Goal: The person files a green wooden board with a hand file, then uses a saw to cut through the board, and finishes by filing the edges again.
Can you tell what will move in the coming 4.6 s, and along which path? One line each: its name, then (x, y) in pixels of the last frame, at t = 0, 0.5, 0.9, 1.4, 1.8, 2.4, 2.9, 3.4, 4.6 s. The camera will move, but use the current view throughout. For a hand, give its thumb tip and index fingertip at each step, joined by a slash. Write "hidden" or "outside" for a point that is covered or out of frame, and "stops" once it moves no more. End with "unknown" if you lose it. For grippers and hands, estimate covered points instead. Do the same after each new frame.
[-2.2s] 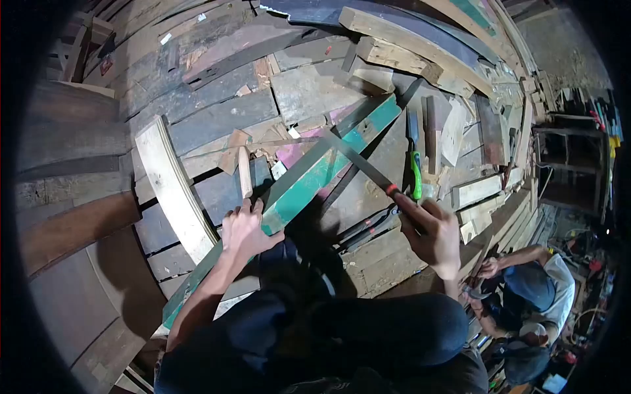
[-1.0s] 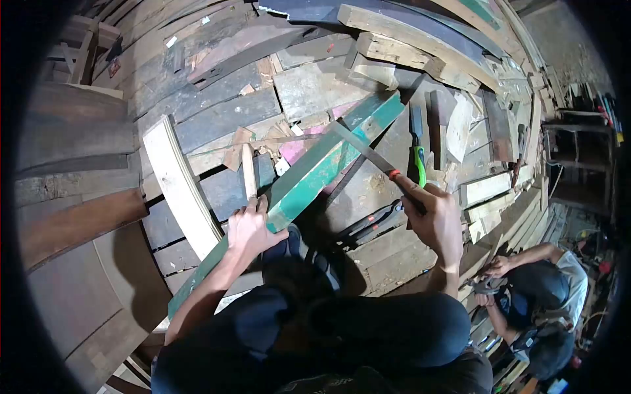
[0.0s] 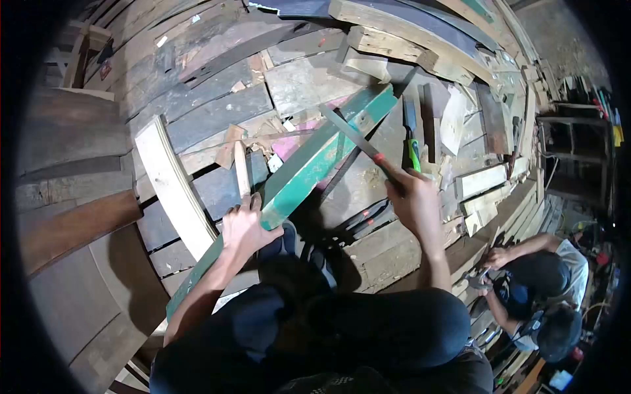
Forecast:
hand file with red and black handle: (363, 145) (354, 132) (368, 144) (361, 137) (378, 152) (353, 127) (364, 121) (359, 151) (331, 157)
right hand: (389, 183)/(382, 157) (379, 169)/(375, 148) (394, 180)/(391, 157) (383, 172)/(380, 155) (403, 189)/(398, 164) (377, 165)/(372, 145) (388, 154)/(386, 136) (392, 187)/(390, 170) (354, 125)/(352, 115)

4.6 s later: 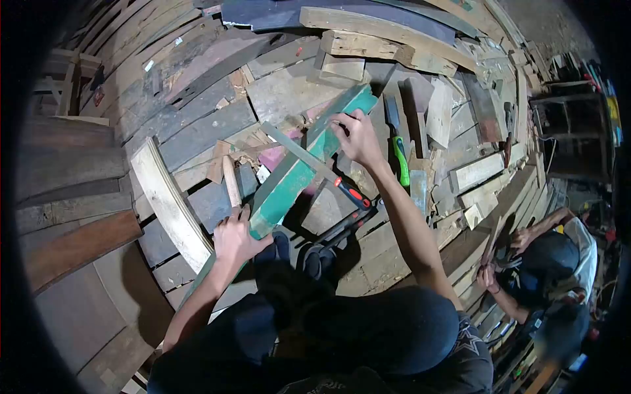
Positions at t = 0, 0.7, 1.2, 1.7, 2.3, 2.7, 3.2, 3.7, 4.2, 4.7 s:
long green wooden board: (274, 200) (269, 201) (265, 201) (264, 199) (253, 214) stops
hand file with red and black handle: (317, 165) (317, 165) (306, 156) (308, 158) (276, 220) (266, 206) (272, 213) (254, 204) (265, 210) (281, 210)
left hand: (267, 236)/(246, 208) (264, 233)/(244, 204) (261, 232)/(241, 205) (260, 232)/(242, 208) (256, 234)/(229, 212) (258, 236)/(236, 216) stops
right hand: (334, 128)/(331, 119) (345, 117)/(347, 117) (331, 185)/(337, 168) (326, 192)/(333, 181) (330, 251)/(307, 225) (309, 232)/(298, 216) (311, 240)/(293, 218) (289, 230)/(275, 209) (307, 235)/(289, 212) (327, 239)/(307, 211)

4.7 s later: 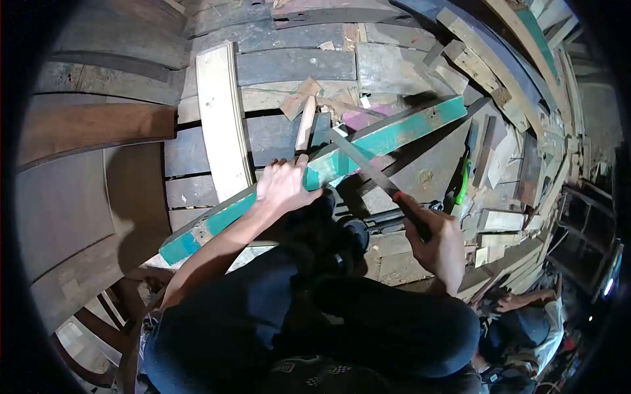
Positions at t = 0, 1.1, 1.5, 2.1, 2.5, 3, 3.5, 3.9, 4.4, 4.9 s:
hand file with red and black handle: (378, 177) (391, 174) (397, 176) (380, 156) (373, 157) (387, 178) (406, 181) (400, 181) (405, 183) (409, 183)
right hand: (406, 223)/(403, 190) (416, 221)/(415, 189) (422, 225)/(418, 193) (401, 201)/(399, 171) (391, 204)/(390, 175) (410, 227)/(406, 193) (436, 231)/(436, 205) (404, 235)/(416, 217) (424, 258)/(418, 240) (435, 258)/(425, 244)

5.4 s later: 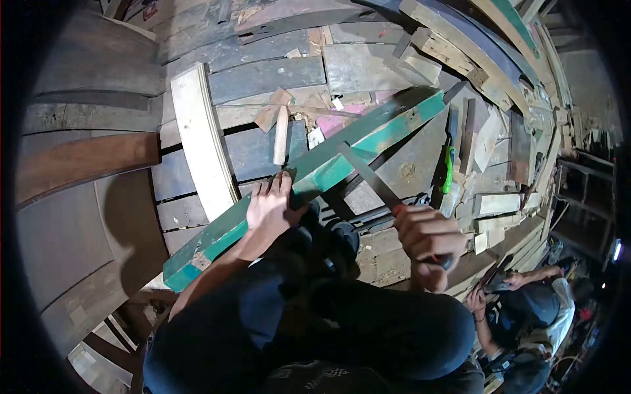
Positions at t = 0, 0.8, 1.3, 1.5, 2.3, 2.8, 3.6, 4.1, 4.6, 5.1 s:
hand file with red and black handle: (383, 190) (366, 173) (388, 183) (389, 179) (398, 170) (404, 169) (424, 168) (405, 149) (421, 158) (409, 146)
right hand: (422, 274)/(413, 256) (380, 242)/(380, 229) (414, 260)/(413, 245) (406, 252)/(407, 238) (413, 241)/(416, 229) (418, 236)/(419, 226) (449, 237)/(447, 225) (422, 211)/(423, 199) (432, 223)/(436, 209) (407, 205)/(412, 197)

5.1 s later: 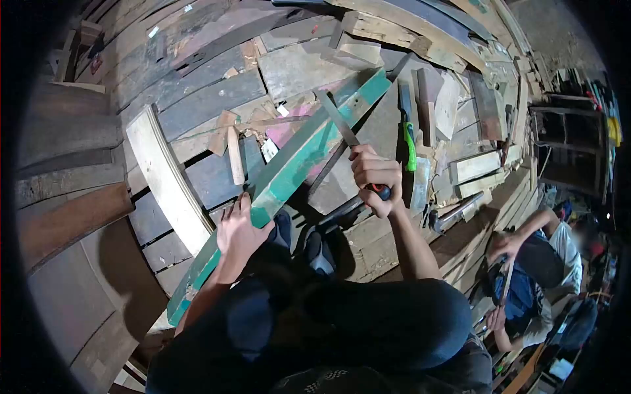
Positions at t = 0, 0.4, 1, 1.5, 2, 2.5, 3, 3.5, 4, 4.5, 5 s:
hand file with red and black handle: (349, 136) (349, 132) (355, 134) (355, 131) (368, 158) (350, 172) (364, 157) (394, 127) (371, 102) (369, 107) (387, 113)
left hand: (269, 222)/(246, 194) (268, 220)/(248, 194) (269, 222)/(247, 194) (265, 217)/(243, 195) (263, 216)/(241, 196) (263, 215)/(242, 196) (264, 216)/(242, 199) (269, 207)/(247, 180) (269, 209)/(248, 189) stops
right hand: (361, 196)/(366, 186) (360, 186)/(364, 178) (368, 193)/(369, 184) (378, 185)/(379, 175) (435, 197)/(411, 181) (381, 216)/(384, 198) (387, 200)/(389, 186) (424, 161)/(423, 142) (400, 122)/(393, 108) (396, 129)/(389, 117) (412, 137)/(403, 122)

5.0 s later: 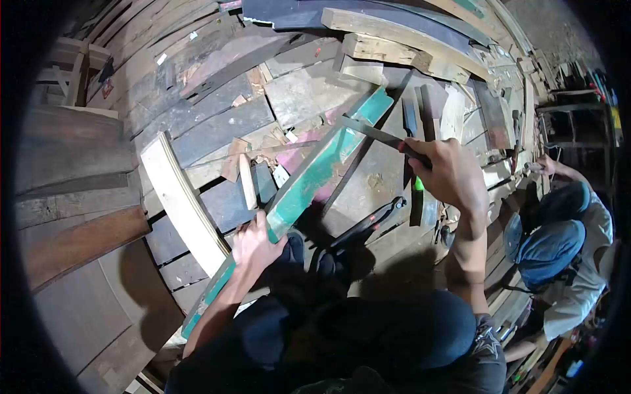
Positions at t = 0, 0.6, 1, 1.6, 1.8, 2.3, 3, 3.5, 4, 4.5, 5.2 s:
hand file with red and black handle: (387, 139) (363, 125) (377, 130) (375, 126) (388, 130) (381, 128) (401, 132) (373, 119) (376, 116) (393, 123) (386, 118)
right hand: (412, 160)/(404, 146) (388, 146)/(383, 132) (400, 151)/(395, 138) (396, 142)/(393, 136) (413, 149)/(404, 139) (405, 153)/(400, 141) (425, 155)/(419, 139) (397, 140)/(392, 126) (401, 135)/(394, 123) (419, 147)/(410, 129) (407, 141)/(404, 126)

